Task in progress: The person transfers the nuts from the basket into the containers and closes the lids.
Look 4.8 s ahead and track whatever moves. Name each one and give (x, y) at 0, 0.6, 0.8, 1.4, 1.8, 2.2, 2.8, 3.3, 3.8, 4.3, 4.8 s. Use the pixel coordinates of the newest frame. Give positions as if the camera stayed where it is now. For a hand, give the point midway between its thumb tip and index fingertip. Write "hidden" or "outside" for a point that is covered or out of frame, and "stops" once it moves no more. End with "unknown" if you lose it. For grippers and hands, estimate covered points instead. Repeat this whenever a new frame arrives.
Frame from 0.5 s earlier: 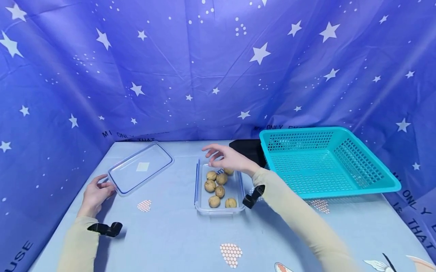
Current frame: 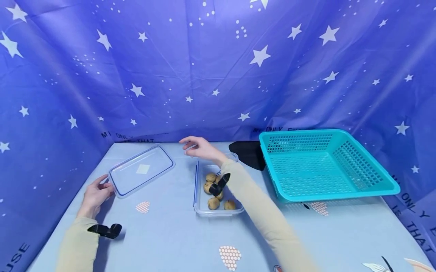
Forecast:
clear plastic lid with blue rim: (142, 170) (142, 170) (142, 170) (143, 171) (147, 165) (162, 162) (182, 145) (187, 148) (193, 162) (197, 171) (201, 183)
right hand: (184, 148) (172, 152) (173, 156) (173, 158) (179, 154) (196, 155) (221, 143) (229, 142) (227, 154) (227, 154) (226, 157)

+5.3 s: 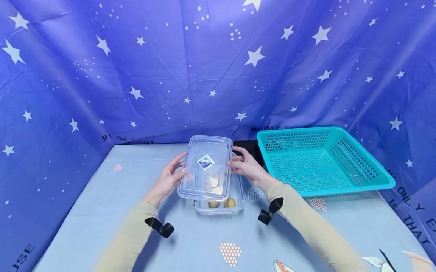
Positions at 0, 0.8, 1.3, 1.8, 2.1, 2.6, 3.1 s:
clear plastic lid with blue rim: (206, 167) (218, 178) stops
left hand: (189, 162) (200, 175) (201, 177) (201, 177) (201, 176) (195, 174) (201, 175)
right hand: (234, 155) (239, 163) (240, 166) (241, 167) (241, 167) stops

